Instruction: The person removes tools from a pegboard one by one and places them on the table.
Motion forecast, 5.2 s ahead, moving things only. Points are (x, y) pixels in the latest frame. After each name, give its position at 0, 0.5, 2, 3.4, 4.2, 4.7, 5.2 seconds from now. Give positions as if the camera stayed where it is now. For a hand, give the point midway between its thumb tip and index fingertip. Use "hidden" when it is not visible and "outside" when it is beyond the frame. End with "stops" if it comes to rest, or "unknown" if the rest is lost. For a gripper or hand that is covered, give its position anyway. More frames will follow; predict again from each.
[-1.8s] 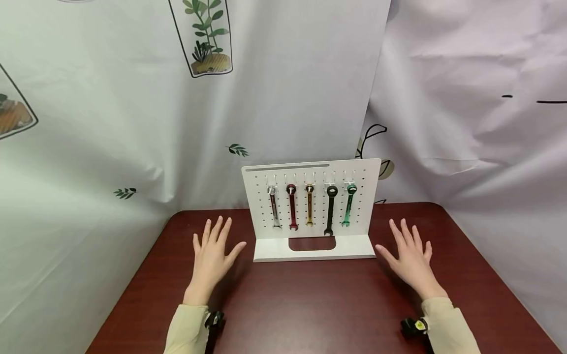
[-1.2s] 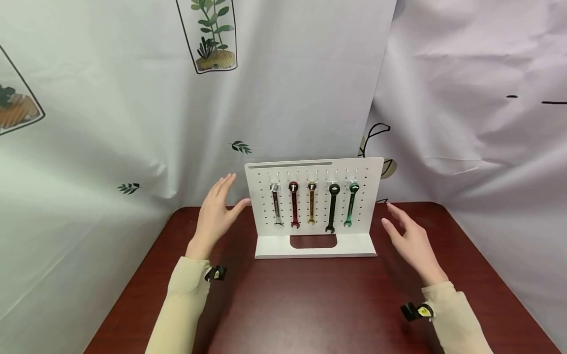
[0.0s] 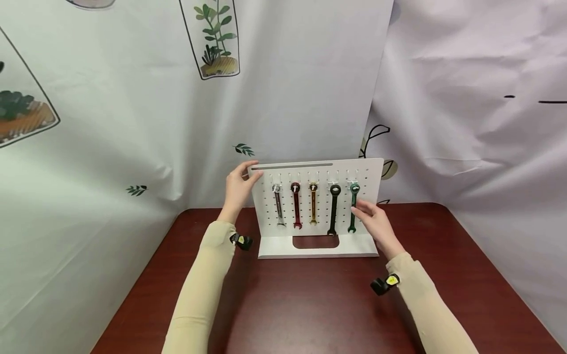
green combination wrench: (353, 207) (352, 210) (393, 218) (391, 259) (389, 261) stops
right hand: (353, 206) (346, 206) (389, 213) (387, 253) (385, 256) (385, 256) (380, 247)

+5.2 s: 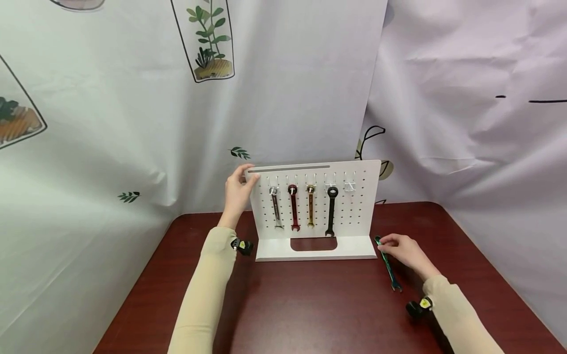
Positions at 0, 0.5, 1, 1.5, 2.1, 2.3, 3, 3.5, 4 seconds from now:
black combination wrench: (331, 211) (331, 211) (331, 211) (331, 215) (333, 219) (334, 218) (339, 214) (355, 212) (380, 212)
right hand: (378, 248) (358, 222) (333, 214) (326, 209) (328, 211) (329, 211) (334, 207) (352, 203) (376, 199)

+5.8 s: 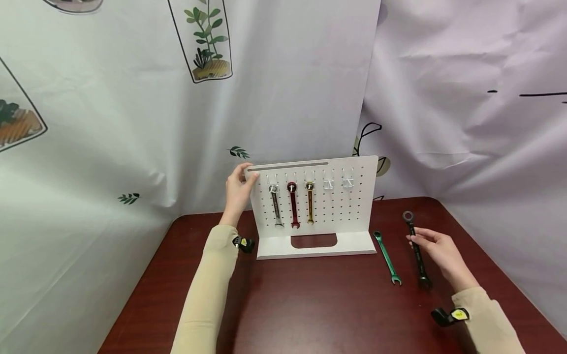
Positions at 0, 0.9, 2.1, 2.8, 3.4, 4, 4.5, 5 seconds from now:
black combination wrench: (416, 250) (408, 264) (407, 266) stops
right hand: (412, 234) (401, 249) (399, 253) (397, 252) (396, 252) (395, 249) (376, 227) (347, 218)

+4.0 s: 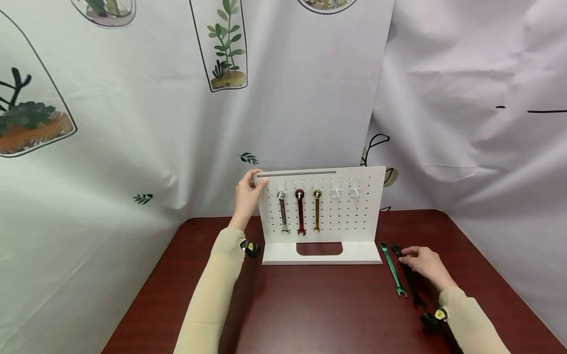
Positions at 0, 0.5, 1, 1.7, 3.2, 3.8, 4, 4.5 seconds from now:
gold combination wrench: (317, 211) (317, 211) (317, 211) (317, 211) (318, 215) (321, 218) (322, 217) (340, 212)
right hand: (401, 259) (382, 236) (353, 225) (321, 220) (314, 215) (316, 217) (317, 217) (337, 213)

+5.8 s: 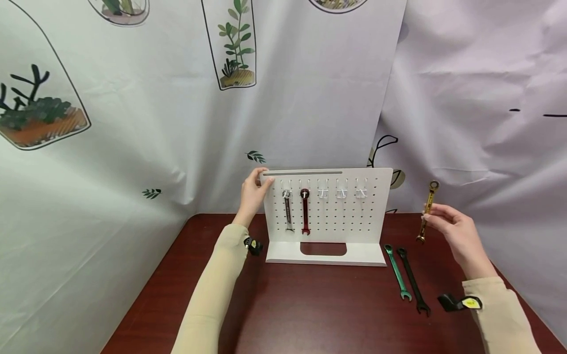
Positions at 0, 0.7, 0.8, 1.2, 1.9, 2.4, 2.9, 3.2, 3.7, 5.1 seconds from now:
gold combination wrench: (427, 212) (430, 236) (430, 238) (428, 251) (425, 261) (422, 269) stops
right hand: (426, 213) (427, 237) (427, 240) (429, 253) (427, 261) (423, 267) (420, 268) (422, 269) (424, 272) (419, 260)

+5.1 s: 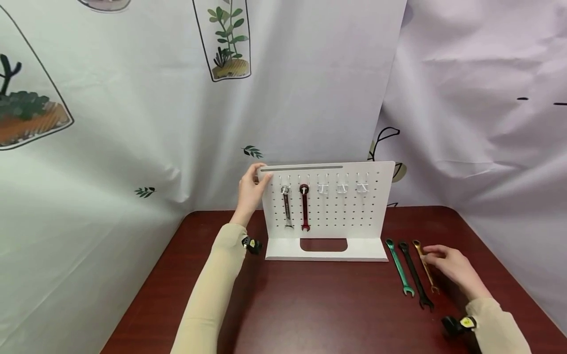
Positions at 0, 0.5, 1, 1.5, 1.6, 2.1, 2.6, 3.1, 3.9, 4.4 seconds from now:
right hand: (423, 256) (399, 233) (365, 220) (336, 211) (331, 209) (313, 206) (303, 205) stops

